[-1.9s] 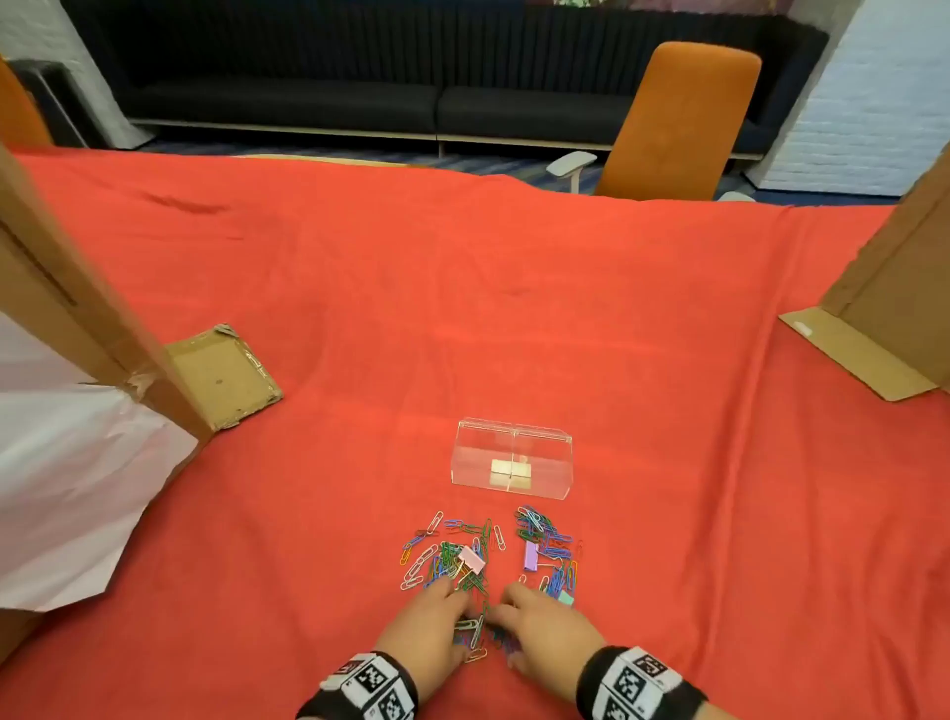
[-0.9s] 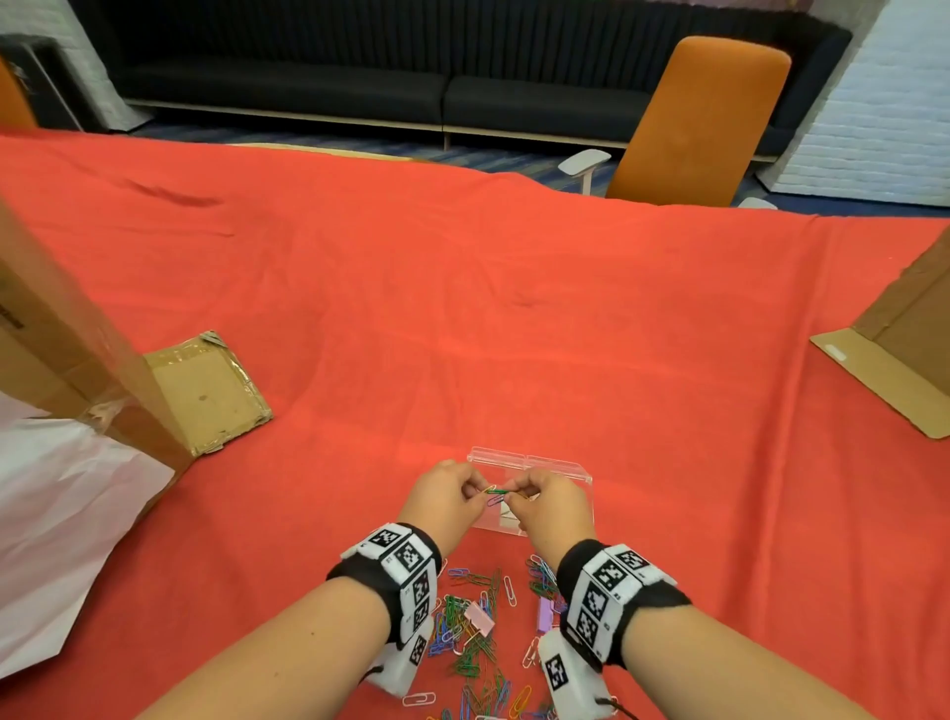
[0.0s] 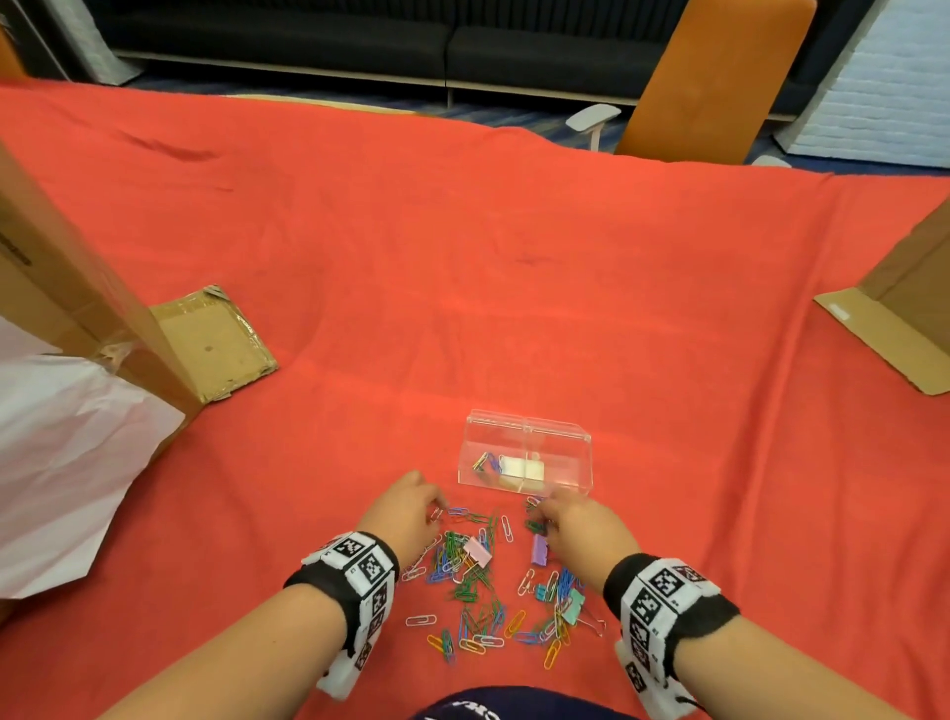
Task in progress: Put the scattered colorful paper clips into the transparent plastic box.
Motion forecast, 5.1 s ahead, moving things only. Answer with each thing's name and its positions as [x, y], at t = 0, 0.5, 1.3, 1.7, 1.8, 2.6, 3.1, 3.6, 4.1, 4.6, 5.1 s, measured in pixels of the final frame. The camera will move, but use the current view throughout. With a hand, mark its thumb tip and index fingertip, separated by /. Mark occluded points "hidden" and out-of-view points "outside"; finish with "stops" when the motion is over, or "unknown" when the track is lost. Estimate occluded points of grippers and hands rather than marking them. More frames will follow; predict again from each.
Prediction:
colorful paper clips: [493, 591] [493, 591] [496, 457] [489, 590] [489, 590] [502, 448] [485, 596] [485, 596] [494, 455] [491, 461] [480, 611]
left hand: [438, 521]/[449, 507] [434, 538]/[442, 538] [479, 448]/[486, 440] [449, 510]/[457, 493] [454, 520]/[463, 497] [477, 449]/[489, 444] [446, 530]/[456, 520] [436, 564]/[437, 564] [487, 463]/[486, 462] [473, 475]/[476, 459] [446, 573]/[446, 558]
right hand: [557, 524]/[531, 515] [549, 530]/[539, 521] [509, 453]/[500, 435] [522, 516]/[533, 508] [522, 519]/[534, 509] [512, 457]/[514, 454] [517, 511]/[501, 502] [511, 554]/[510, 545] [510, 461]/[505, 460] [512, 486]/[497, 476] [520, 561]/[515, 554]

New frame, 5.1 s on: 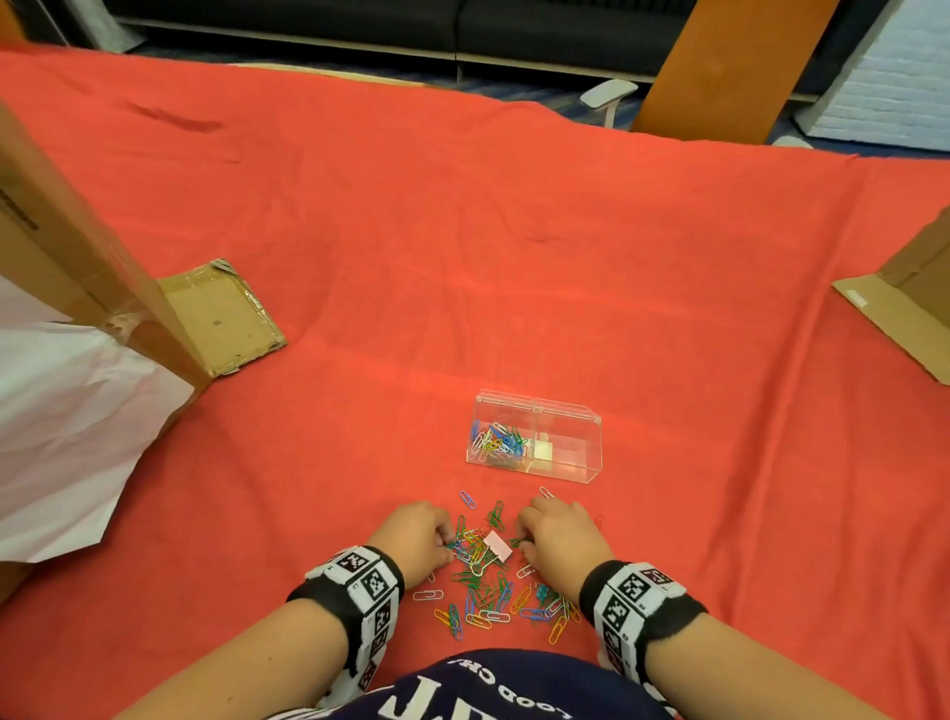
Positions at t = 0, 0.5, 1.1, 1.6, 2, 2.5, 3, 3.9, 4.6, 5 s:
colorful paper clips: [487, 586] [506, 444] [494, 586] [494, 586] [494, 586] [508, 441] [500, 587] [500, 587] [511, 433] [508, 582]
left hand: [453, 549]/[454, 535] [491, 461]/[488, 452] [482, 474]/[491, 455] [457, 557]/[456, 545] [450, 545]/[452, 540] [487, 456]/[491, 448] [467, 514]/[463, 496] [441, 572]/[448, 573] [495, 422]/[503, 413] [469, 539]/[476, 506]
right hand: [527, 539]/[522, 533] [532, 463]/[522, 455] [527, 476]/[504, 463] [531, 546]/[523, 540] [541, 565]/[524, 560] [527, 448]/[522, 441] [534, 514]/[521, 509] [512, 563]/[518, 562] [533, 437]/[524, 420] [520, 519]/[500, 491]

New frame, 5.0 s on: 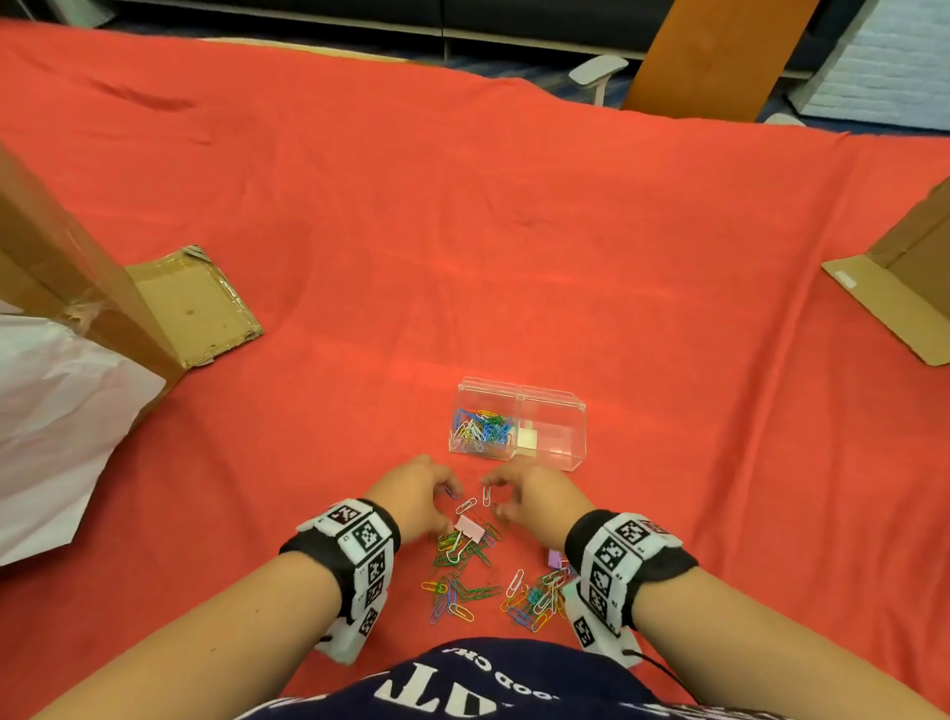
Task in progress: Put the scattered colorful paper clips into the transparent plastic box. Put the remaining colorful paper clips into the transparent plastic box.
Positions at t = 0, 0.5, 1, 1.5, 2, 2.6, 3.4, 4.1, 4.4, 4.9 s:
colorful paper clips: [490, 576] [490, 576] [490, 576] [490, 576] [490, 576] [450, 498] [496, 583] [496, 583] [496, 583] [477, 587]
left hand: [451, 530]/[459, 496] [435, 549]/[451, 526] [444, 484]/[456, 479] [465, 468]/[464, 461] [436, 537]/[448, 519] [434, 512]/[441, 509] [445, 567]/[452, 558] [441, 594]/[455, 578] [439, 590]/[455, 580] [440, 584]/[455, 564]
right hand: [503, 509]/[483, 481] [497, 535]/[496, 522] [503, 476]/[500, 474] [503, 476]/[487, 464] [506, 600]/[499, 557] [509, 603]/[497, 565] [535, 599]/[518, 588] [514, 423]/[511, 415] [484, 508]/[481, 494] [501, 591]/[495, 588]

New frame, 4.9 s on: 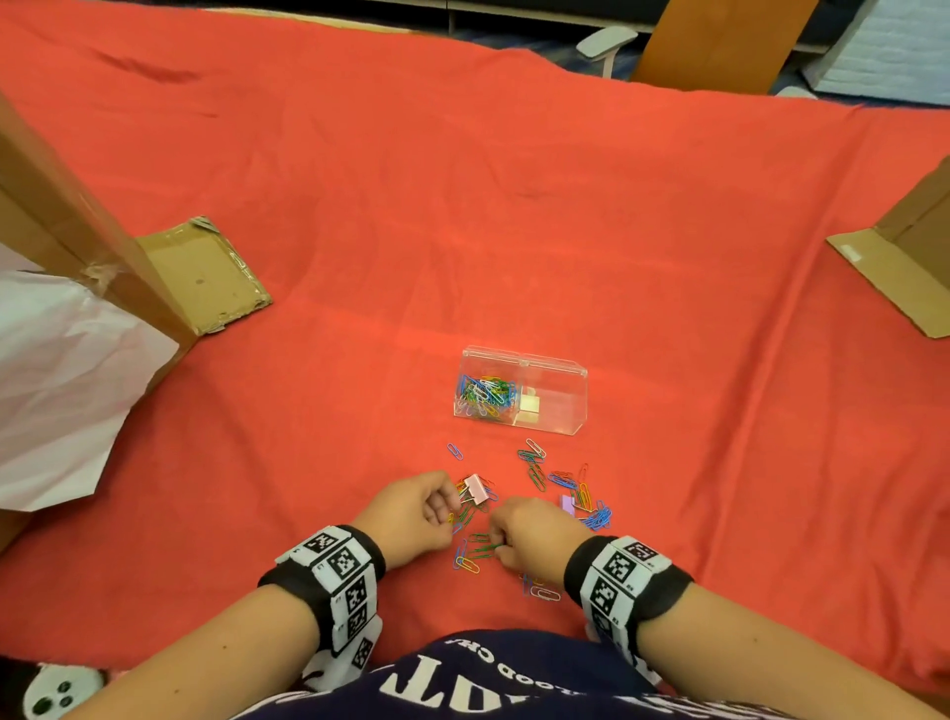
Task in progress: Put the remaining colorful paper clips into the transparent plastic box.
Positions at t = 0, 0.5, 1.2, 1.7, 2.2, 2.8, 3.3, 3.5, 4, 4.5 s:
colorful paper clips: [481, 537] [496, 387] [529, 541] [529, 541] [529, 541] [497, 382] [547, 548] [547, 548] [547, 548] [535, 423]
left hand: [446, 535]/[460, 516] [481, 395]/[484, 375] [465, 463]/[478, 453] [478, 560]/[484, 515] [465, 535]/[469, 539] [476, 377]/[481, 377] [504, 464]/[512, 455] [531, 500]/[540, 475] [519, 499]/[529, 497] [509, 433]/[523, 426]
right hand: [504, 544]/[498, 541] [506, 398]/[512, 397] [545, 463]/[539, 447] [538, 495]/[521, 484] [538, 483]/[527, 472] [515, 389]/[510, 373] [573, 457]/[560, 446] [584, 493]/[569, 464] [603, 513]/[594, 507] [556, 439]/[542, 427]

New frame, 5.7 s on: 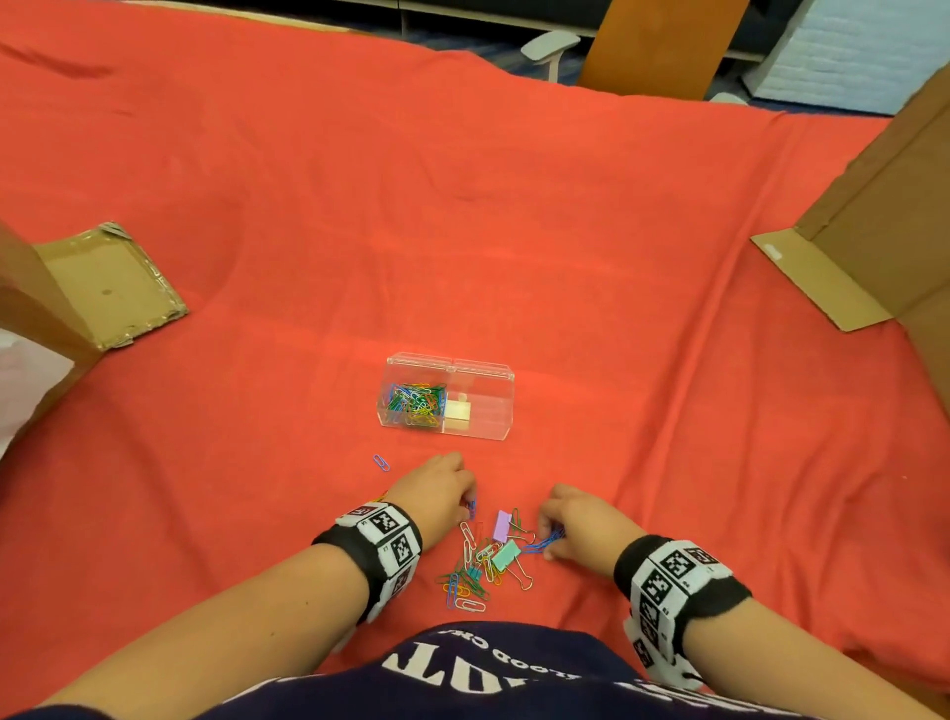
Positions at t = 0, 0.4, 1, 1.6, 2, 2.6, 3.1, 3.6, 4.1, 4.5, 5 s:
colorful paper clips: [543, 540] [500, 490] [425, 384] [454, 573] [454, 573] [454, 573] [454, 573] [417, 394] [455, 564] stops
pink binder clip: [395, 503] [395, 503] [395, 503] [395, 503] [392, 498] [357, 471] [355, 478] stops
left hand: [467, 508]/[470, 495] [446, 497]/[447, 492] [403, 382]/[407, 373] [386, 534]/[374, 492] [381, 510]/[379, 507] [407, 533]/[394, 508] [391, 508]/[401, 505] [396, 396]/[408, 387] [374, 455]/[392, 449] [364, 528]/[379, 512] [438, 575]/[449, 523]
right hand: [547, 556]/[542, 536] [506, 504]/[505, 498] [434, 396]/[435, 386] [463, 534]/[465, 502] [469, 544]/[458, 536] [468, 562]/[456, 549] [458, 516]/[441, 512] [429, 405]/[421, 395] [439, 487]/[430, 473] [466, 535]/[453, 525] [485, 575]/[470, 547]

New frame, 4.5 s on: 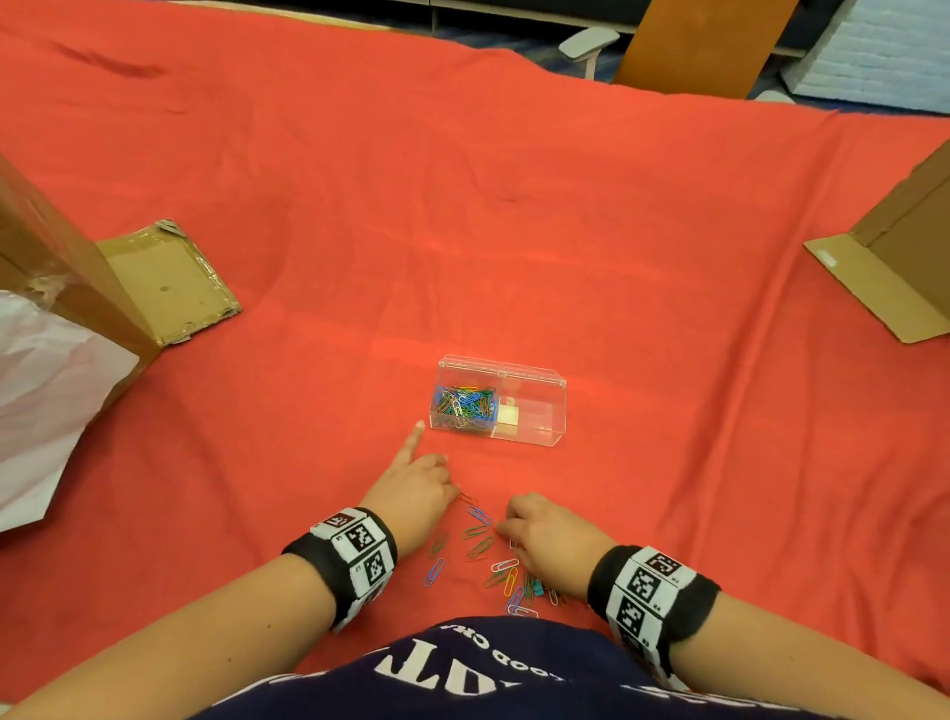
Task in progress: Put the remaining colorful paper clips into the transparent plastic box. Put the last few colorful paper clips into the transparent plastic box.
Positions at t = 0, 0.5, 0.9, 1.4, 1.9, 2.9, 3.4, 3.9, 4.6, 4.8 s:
colorful paper clips: [502, 567] [502, 567] [501, 548] [479, 419] [481, 410] [514, 574] [496, 550] [474, 401] [464, 407] [464, 407]
left hand: [417, 530]/[430, 515] [491, 581]/[500, 529] [473, 541]/[478, 538] [458, 430]/[467, 424] [459, 413]/[468, 403] [518, 605]/[506, 544] [479, 560]/[484, 549] [462, 411]/[461, 402] [430, 499]/[439, 483] [412, 513]/[426, 515]
right hand: [519, 541]/[503, 530] [538, 583]/[521, 554] [521, 556]/[515, 553] [495, 437]/[493, 429] [485, 437]/[484, 424] [549, 597]/[538, 561] [523, 552]/[511, 540] [486, 410]/[491, 399] [497, 526]/[472, 502] [517, 548]/[504, 540]

